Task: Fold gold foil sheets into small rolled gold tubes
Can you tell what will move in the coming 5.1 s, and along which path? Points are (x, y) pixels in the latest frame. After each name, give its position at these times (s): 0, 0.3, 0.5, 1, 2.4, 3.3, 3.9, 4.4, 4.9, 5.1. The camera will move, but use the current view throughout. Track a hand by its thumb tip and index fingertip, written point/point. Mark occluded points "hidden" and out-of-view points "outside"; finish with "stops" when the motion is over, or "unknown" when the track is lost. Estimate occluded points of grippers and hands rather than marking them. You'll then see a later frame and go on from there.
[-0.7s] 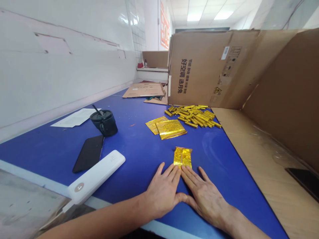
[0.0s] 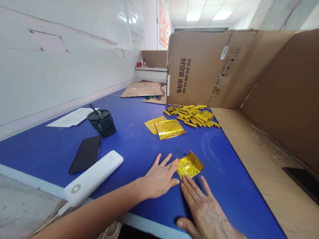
gold foil sheet: (189, 167) (189, 168) (189, 169) (184, 172) (184, 169) (190, 163) (183, 169) (182, 168) (185, 170) (186, 169)
left hand: (180, 182)/(181, 167) (184, 185)/(183, 165) (183, 182)/(184, 167) (179, 177)/(184, 166) (198, 221)/(193, 176) (193, 224)/(195, 183) (192, 216)/(189, 180) (190, 217)/(192, 176) (186, 213)/(190, 178) (187, 214)/(189, 178)
right hand: (179, 220)/(178, 184) (186, 233)/(177, 194) (209, 170)/(200, 163) (191, 170)/(184, 161) (188, 184)/(187, 162) (175, 180)/(170, 160) (182, 175)/(181, 156) (185, 180)/(182, 157) (187, 175)/(183, 156) unknown

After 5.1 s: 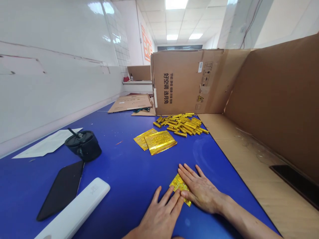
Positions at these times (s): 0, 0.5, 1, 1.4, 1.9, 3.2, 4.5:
left hand: outside/(186, 197) outside/(186, 196) outside/(190, 202) outside/(190, 200) outside/(186, 197) outside/(194, 204) outside/(193, 203)

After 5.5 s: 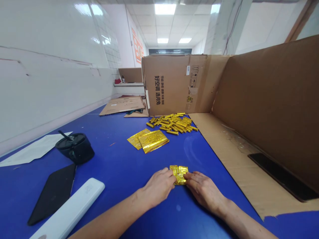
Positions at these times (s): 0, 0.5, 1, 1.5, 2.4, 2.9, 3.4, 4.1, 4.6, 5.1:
left hand: (175, 186)/(176, 185) (172, 181)/(173, 185) (173, 182)/(174, 185) (171, 177)/(172, 180) (172, 180)/(178, 176) (170, 178)/(176, 178) (169, 179)/(178, 176) (174, 185)/(181, 180) (176, 184)/(179, 181) (173, 171)/(176, 174)
right hand: (189, 184)/(183, 186) (188, 185)/(184, 187) (186, 182)/(181, 186) (188, 179)/(185, 182) (187, 180)/(178, 177) (185, 179)/(178, 179) (188, 184)/(182, 184) (192, 188)/(179, 180) (189, 186)/(179, 180) (187, 176)/(182, 176)

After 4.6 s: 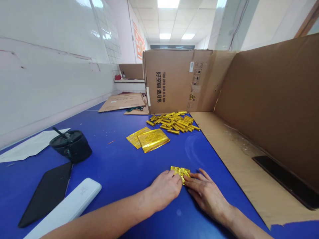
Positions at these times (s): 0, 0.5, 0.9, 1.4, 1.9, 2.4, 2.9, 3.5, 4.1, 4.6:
gold foil sheet: (181, 175) (182, 172) (182, 173) (181, 173) (180, 176) (183, 168) (185, 171) (184, 188) (189, 188) (191, 190)
left hand: (177, 187)/(179, 183) (174, 173)/(177, 176) (175, 169)/(176, 170) (174, 169)/(176, 169) (175, 172)/(174, 171) (176, 168)/(176, 170) (178, 169)/(181, 165) (183, 179)/(184, 183) (184, 179)/(185, 184) (189, 177)/(189, 186)
right hand: (190, 189)/(180, 183) (189, 179)/(183, 178) (189, 170)/(185, 173) (190, 169)/(187, 170) (189, 169)/(186, 172) (190, 163)/(190, 165) (192, 163)/(191, 168) (188, 172)/(187, 177) (187, 170)/(189, 178) (187, 169)/(189, 176)

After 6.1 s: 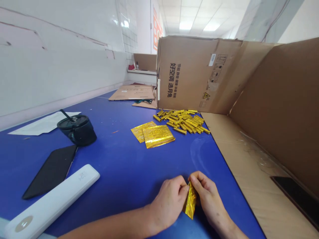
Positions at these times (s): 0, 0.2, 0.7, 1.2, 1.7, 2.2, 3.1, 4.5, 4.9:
gold foil sheet: (191, 200) (192, 203) (189, 198) (182, 177) (178, 182) (177, 182) (177, 183) (181, 186) (176, 183)
left hand: (185, 185)/(185, 194) (189, 189)/(187, 199) (188, 193)/(188, 196) (180, 171)/(177, 173) (174, 180)/(173, 181) (172, 185)/(169, 187) (174, 218)/(176, 185) (173, 224)/(176, 183) unknown
right hand: (190, 176)/(191, 185) (189, 177)/(190, 186) (189, 174)/(191, 184) (191, 177)/(188, 180) (187, 183)/(180, 183) (187, 187)/(180, 190) (180, 221)/(178, 190) (165, 221)/(169, 183) (178, 220)/(178, 186)

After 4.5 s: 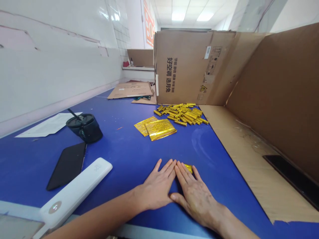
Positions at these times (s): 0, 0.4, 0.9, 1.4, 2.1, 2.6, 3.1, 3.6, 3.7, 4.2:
gold foil sheet: (186, 169) (180, 167) (181, 168) (185, 168) (183, 168) (179, 166) (176, 167) (185, 167) (177, 166) (181, 167)
right hand: (174, 196)/(175, 167) (185, 195)/(183, 169) (189, 195)/(184, 169) (174, 194)/(174, 166) (186, 193)/(183, 168) (185, 193)/(183, 167) (178, 193)/(176, 166) (188, 193)/(184, 169) (189, 194)/(184, 169) (186, 193)/(185, 168)

